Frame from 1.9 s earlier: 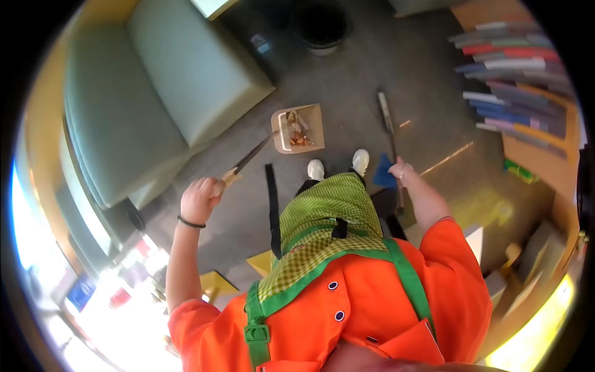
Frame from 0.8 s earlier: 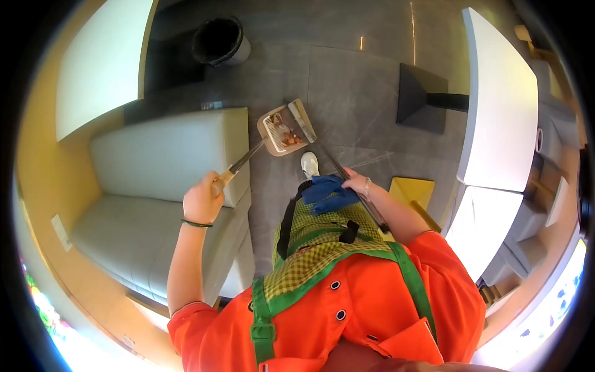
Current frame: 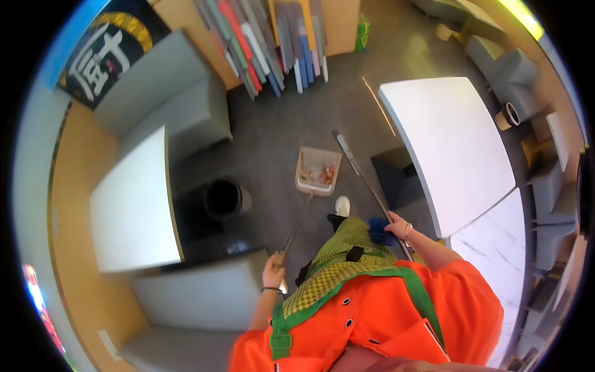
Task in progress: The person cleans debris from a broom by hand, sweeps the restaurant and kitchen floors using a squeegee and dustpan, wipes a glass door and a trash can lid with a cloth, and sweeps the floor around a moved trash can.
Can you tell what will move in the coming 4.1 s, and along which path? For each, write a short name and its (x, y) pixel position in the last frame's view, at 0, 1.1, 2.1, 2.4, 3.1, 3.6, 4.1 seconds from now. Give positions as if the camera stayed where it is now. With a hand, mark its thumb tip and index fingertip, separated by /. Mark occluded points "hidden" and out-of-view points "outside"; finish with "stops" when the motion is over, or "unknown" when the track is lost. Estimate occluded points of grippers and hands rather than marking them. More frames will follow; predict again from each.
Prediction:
beige long-handled dustpan: (318, 171) (376, 29) (431, 9) (426, 1) outside outside outside
long-handled broom: (366, 184) (406, 93) (447, 53) (437, 29) outside outside outside
blue cloth: (380, 232) (371, 90) (437, 49) (444, 40) outside outside outside
left hand: (282, 266)/(275, 255) (325, 29)/(324, 27) outside outside outside outside outside
right hand: (384, 228)/(386, 212) (379, 93)/(378, 95) (445, 51)/(443, 52) (449, 40)/(447, 42) outside outside outside

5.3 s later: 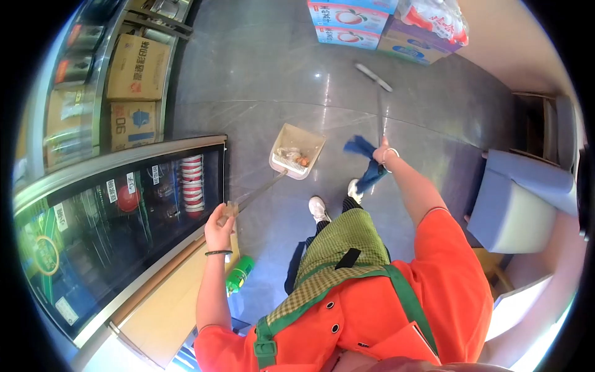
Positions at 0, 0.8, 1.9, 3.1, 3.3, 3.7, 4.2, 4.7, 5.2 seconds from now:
beige long-handled dustpan: (297, 152) (265, 172) (265, 229) (297, 299) (295, 297) (295, 302) (297, 304) (293, 301) (260, 200)
long-handled broom: (380, 110) (367, 116) (285, 147) (326, 266) (309, 229) (321, 259) (339, 263) (342, 244) (341, 178)
blue cloth: (367, 163) (386, 165) (315, 173) (380, 268) (349, 239) (364, 271) (375, 271) (393, 256) (390, 211)
left hand: (232, 218)/(224, 205) (218, 224)/(212, 211) (263, 305)/(253, 298) (296, 323)/(289, 319) (300, 325)/(292, 322) (303, 329)/(297, 326) (303, 331)/(297, 328) (297, 330)/(292, 327) (302, 286)/(292, 283)
right hand: (377, 156)/(386, 138) (382, 162)/(385, 139) (315, 173)/(309, 158) (376, 271)/(365, 257) (343, 243)/(331, 226) (359, 272)/(355, 256) (373, 276)/(363, 259) (393, 261)/(379, 244) (397, 216)/(394, 190)

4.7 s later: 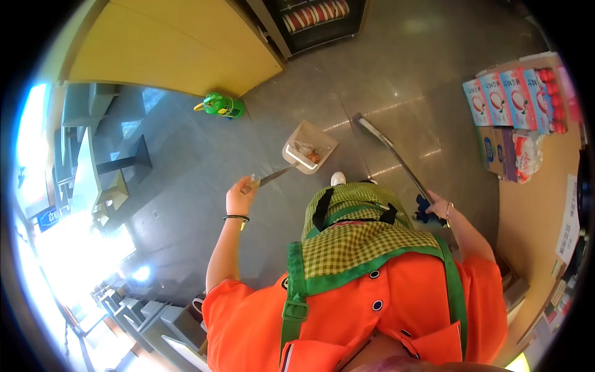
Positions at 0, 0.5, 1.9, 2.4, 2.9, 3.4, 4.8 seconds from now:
beige long-handled dustpan: (310, 147) (405, 64) outside outside outside outside outside
long-handled broom: (400, 159) (449, 122) (496, 7) outside outside outside outside
blue cloth: (426, 210) (453, 175) outside outside (493, 2) outside outside
left hand: (256, 186)/(251, 178) (333, 146)/(325, 135) outside outside outside outside outside
right hand: (426, 213)/(423, 190) (460, 179)/(464, 167) outside outside (498, 4)/outside outside outside

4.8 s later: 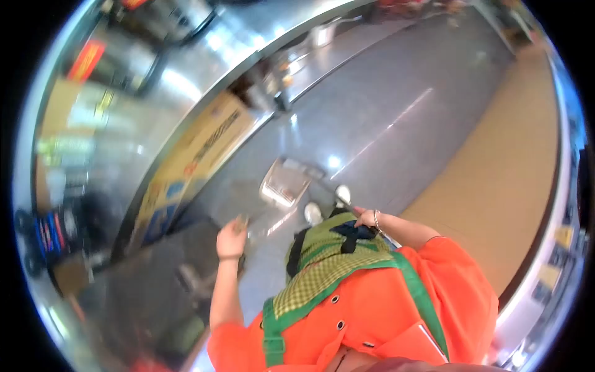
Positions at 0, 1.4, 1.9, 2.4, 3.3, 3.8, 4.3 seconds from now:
beige long-handled dustpan: (284, 184) (436, 19) (436, 9) (427, 2) outside outside outside
long-handled broom: (327, 188) (483, 73) (478, 45) (461, 18) (448, 13) (454, 18) (459, 12)
blue cloth: (353, 232) (482, 93) (483, 58) (468, 30) (461, 24) (463, 26) (465, 22)
left hand: (246, 227)/(240, 221) (415, 8)/(407, 7) (426, 1)/(420, 0) outside outside outside outside
right hand: (356, 224)/(355, 207) (485, 92)/(483, 93) (485, 57)/(484, 60) (470, 28)/(470, 32) (461, 22)/(462, 25) (465, 26)/(466, 29) (467, 20)/(467, 24)

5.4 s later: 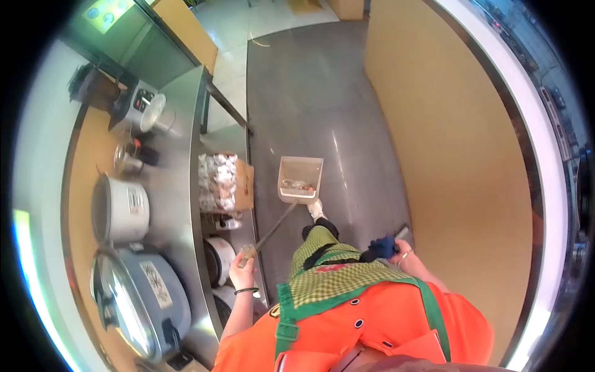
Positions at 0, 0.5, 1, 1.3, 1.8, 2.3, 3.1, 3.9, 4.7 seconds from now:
beige long-handled dustpan: (299, 179) (284, 51) (296, 2) outside outside outside (428, 2) (459, 31) (454, 26)
long-handled broom: (402, 235) (387, 123) (365, 53) (355, 29) hidden hidden (438, 18) (479, 67) (461, 45)
blue cloth: (382, 248) (379, 149) (347, 43) (334, 29) (356, 4) (384, 6) (431, 13) (472, 63) (460, 43)
left hand: (251, 258)/(244, 251) (242, 94)/(235, 94) (259, 18)/(254, 21) outside outside outside outside (448, 8)/(446, 8) (443, 8)/(441, 7)
right hand: (393, 238)/(385, 238) (388, 146)/(381, 144) (352, 41)/(348, 40) (340, 28)/(338, 30) (359, 4)/(356, 3) (388, 8)/(388, 7) (435, 15)/(433, 15) (472, 63)/(471, 62) (461, 42)/(462, 47)

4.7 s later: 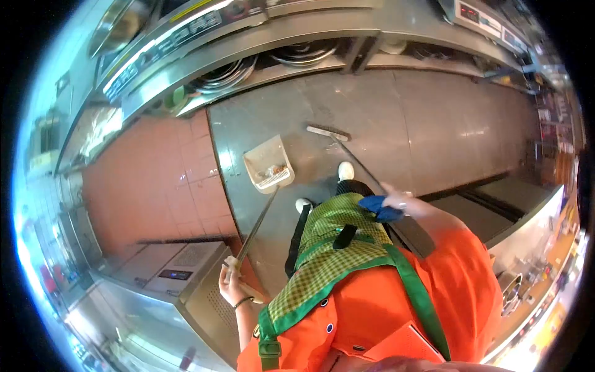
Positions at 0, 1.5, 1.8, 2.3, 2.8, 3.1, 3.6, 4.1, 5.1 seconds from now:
beige long-handled dustpan: (269, 165) (223, 227) (223, 241) (240, 276) (258, 279) (264, 283) (275, 296) (287, 315) (288, 315)
long-handled broom: (354, 159) (262, 181) (214, 150) (282, 234) (316, 212) (301, 257) (266, 247) (281, 287) (308, 297)
blue cloth: (379, 208) (319, 194) (250, 167) (337, 254) (330, 238) (333, 273) (290, 256) (315, 295) (338, 302)
left hand: (234, 271)/(227, 266) (254, 310)/(250, 310) (262, 322)/(258, 322) (262, 331)/(257, 329) (272, 335)/(266, 332) (282, 336)/(277, 334) (303, 345)/(298, 344) (309, 348)/(304, 347) (295, 340)/(289, 338)
right hand: (381, 207)/(382, 188) (313, 194)/(297, 176) (248, 171)/(238, 154) (337, 255)/(326, 240) (337, 244)/(338, 229) (333, 276)/(329, 257) (289, 262)/(287, 248) (316, 294)/(304, 286) (342, 305)/(335, 294)

